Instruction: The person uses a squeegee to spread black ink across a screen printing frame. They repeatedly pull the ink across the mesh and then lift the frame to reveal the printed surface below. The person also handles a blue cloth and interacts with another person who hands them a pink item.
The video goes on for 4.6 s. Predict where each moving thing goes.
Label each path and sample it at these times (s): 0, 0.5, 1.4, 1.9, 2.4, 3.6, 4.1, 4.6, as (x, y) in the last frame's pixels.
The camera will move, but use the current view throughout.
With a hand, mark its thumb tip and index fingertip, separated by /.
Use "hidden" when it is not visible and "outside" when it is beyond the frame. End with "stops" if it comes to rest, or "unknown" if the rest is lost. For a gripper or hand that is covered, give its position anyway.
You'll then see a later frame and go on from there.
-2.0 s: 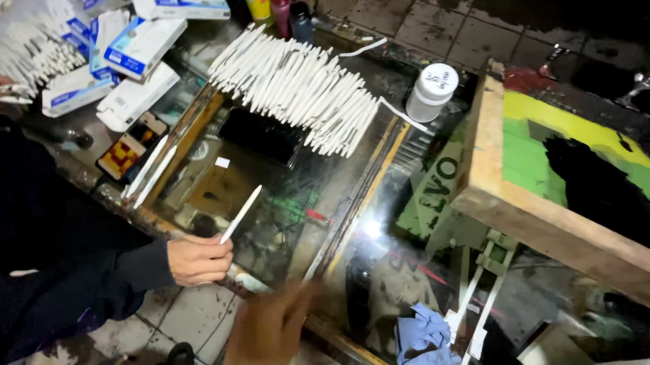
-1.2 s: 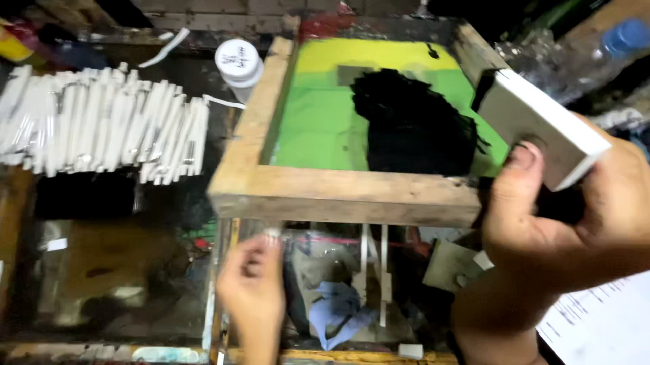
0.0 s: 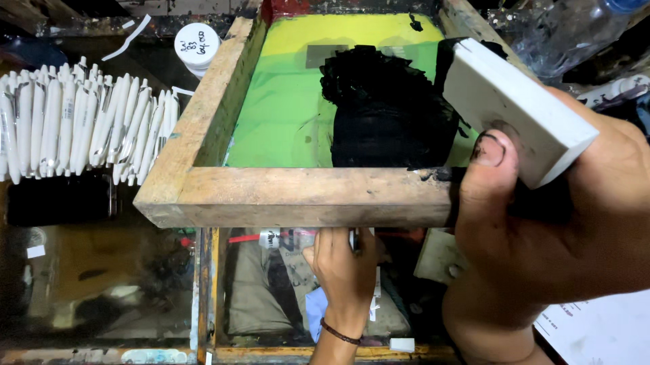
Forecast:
wooden screen printing frame: (335, 106) (336, 104) (334, 136) (340, 136) (318, 122) (335, 114) hidden hidden
white squeegee: (518, 109) (521, 110) (356, 231) (361, 170) (463, 162) (523, 112) hidden hidden
white pen: (353, 239) (354, 240) hidden hidden hidden hidden (350, 260) outside
left hand: (355, 227)/(356, 226) (354, 229)/(357, 234) (298, 271)/(291, 262) (293, 271)/(292, 260) (275, 265)/(248, 245) (361, 229)/(354, 249) (302, 303)/(303, 290) outside
right hand: (500, 133)/(497, 136) (502, 135)/(505, 128) (365, 242)/(359, 224) (368, 183)/(366, 172) (463, 180)/(470, 144) (521, 134)/(549, 103) unknown

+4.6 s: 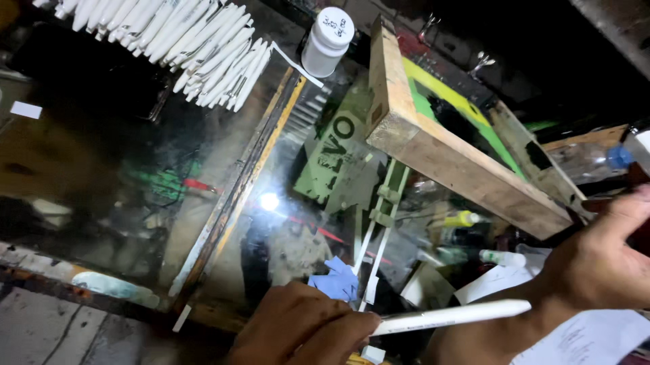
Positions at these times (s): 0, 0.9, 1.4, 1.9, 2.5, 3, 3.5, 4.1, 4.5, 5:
wooden screen printing frame: hidden (470, 131) (471, 137) (471, 139) (460, 146) (447, 156) (462, 154) (529, 145) (509, 149) (521, 145)
white squeegee: hidden outside hidden hidden hidden hidden hidden (648, 195) (637, 194) (636, 193)
white pen: (447, 317) (457, 340) (345, 215) (293, 99) stops
white pen: hidden hidden hidden hidden hidden hidden (257, 70) (358, 185) (400, 235) (386, 252)
left hand: (371, 323)/(376, 314) (377, 349)/(383, 334) (289, 242)/(296, 231) (285, 133)/(277, 123) (261, 110)/(253, 97) (277, 48)/(280, 50) (250, 89)/(242, 87) (396, 235)/(386, 231) (395, 244)/(396, 221) (388, 251)/(386, 247)

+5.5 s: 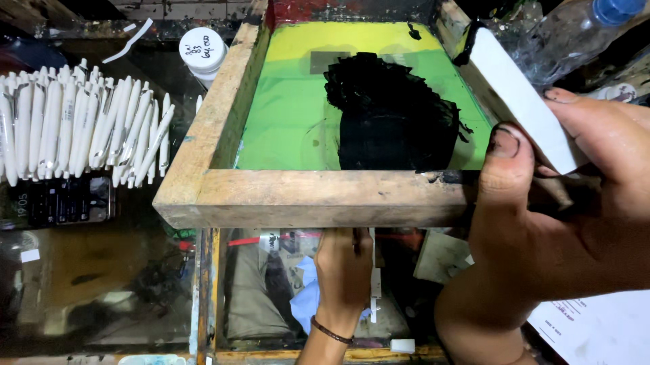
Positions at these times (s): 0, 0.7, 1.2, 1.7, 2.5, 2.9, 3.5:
wooden screen printing frame: (345, 106) (348, 106) (330, 143) (315, 176) (329, 146) (324, 146) (323, 145)
white squeegee: (520, 98) (518, 78) hidden hidden (380, 191) (361, 210) (389, 170)
left hand: (356, 227)/(358, 233) (359, 239)/(359, 236) (299, 267)/(294, 236) (306, 280)/(283, 265) (299, 269)/(284, 262) (294, 268)/(287, 264) (290, 268)/(286, 264)
right hand: (526, 122)/(548, 100) (527, 124)/(541, 113) unknown

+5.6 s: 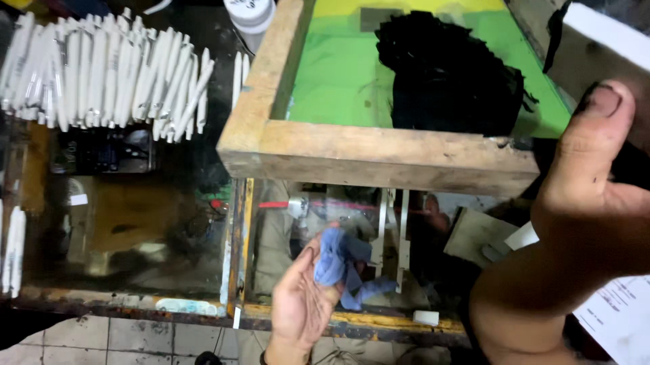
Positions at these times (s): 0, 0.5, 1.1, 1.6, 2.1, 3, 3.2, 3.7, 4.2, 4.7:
wooden screen printing frame: hidden hidden (426, 75) (428, 63) (406, 77) (381, 114) (387, 112) (392, 110) (385, 113) (373, 122)
white squeegee: hidden hidden (576, 78) (513, 94) (593, 69) (499, 185) (492, 195) (471, 198) (501, 12) outside
blue cloth: (340, 261) (301, 268) (328, 247) (353, 224) (331, 245) stops
left hand: (310, 252)/(332, 225) (280, 276)/(266, 244) (326, 235)/(308, 248) (356, 217)/(349, 213) (286, 258)/(285, 237) (314, 234)/(308, 210) (300, 226)/(304, 215) (303, 227)/(307, 218) (300, 229)/(301, 226) (280, 237)/(290, 221)

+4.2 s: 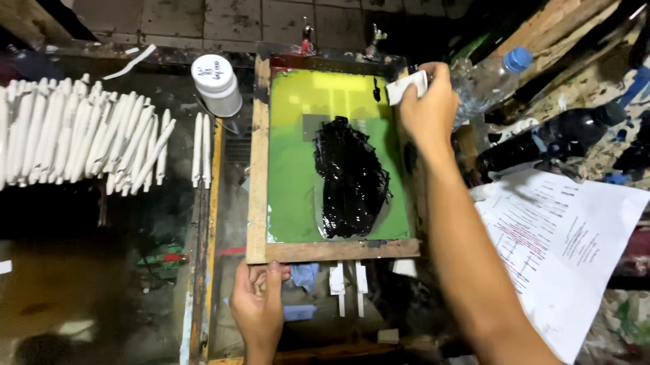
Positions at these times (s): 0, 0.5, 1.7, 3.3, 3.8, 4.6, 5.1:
wooden screen printing frame: (337, 157) (333, 161) (364, 121) (332, 138) (277, 137) (367, 129) (351, 129)
white squeegee: (406, 87) (399, 80) (400, 51) stops
blue cloth: (303, 277) (303, 277) (585, 80) hidden hidden (605, 128) (532, 301)
left hand: (273, 264)/(272, 263) (259, 268)/(266, 254) (239, 186)/(233, 190) (261, 185)/(258, 180) (272, 176)/(270, 179) (253, 191)/(257, 190) (233, 188)/(234, 194)
right hand: (417, 91)/(421, 74) (398, 88)/(407, 77) (586, 71)/(589, 53) unknown

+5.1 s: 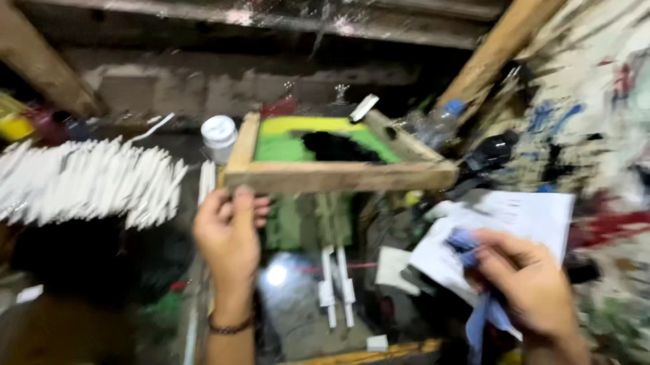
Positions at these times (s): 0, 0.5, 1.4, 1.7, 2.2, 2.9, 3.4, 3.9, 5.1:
wooden screen printing frame: (325, 147) (329, 139) (312, 143) (311, 143) (307, 143) (293, 143) (293, 144) (299, 142) (329, 136)
blue cloth: (469, 259) (388, 302) (384, 306) (379, 293) (370, 272) (366, 274) (367, 292) (373, 293) (370, 276)
left hand: (244, 191)/(244, 198) (245, 179)/(247, 183) stops
right hand: (471, 249)/(454, 232) (341, 220)/(334, 210) (336, 235)/(326, 228) (335, 243)/(326, 237) (354, 231)/(353, 225) (326, 214)/(321, 213) (334, 235)/(325, 230) (341, 240)/(334, 229) (344, 220)/(346, 215)

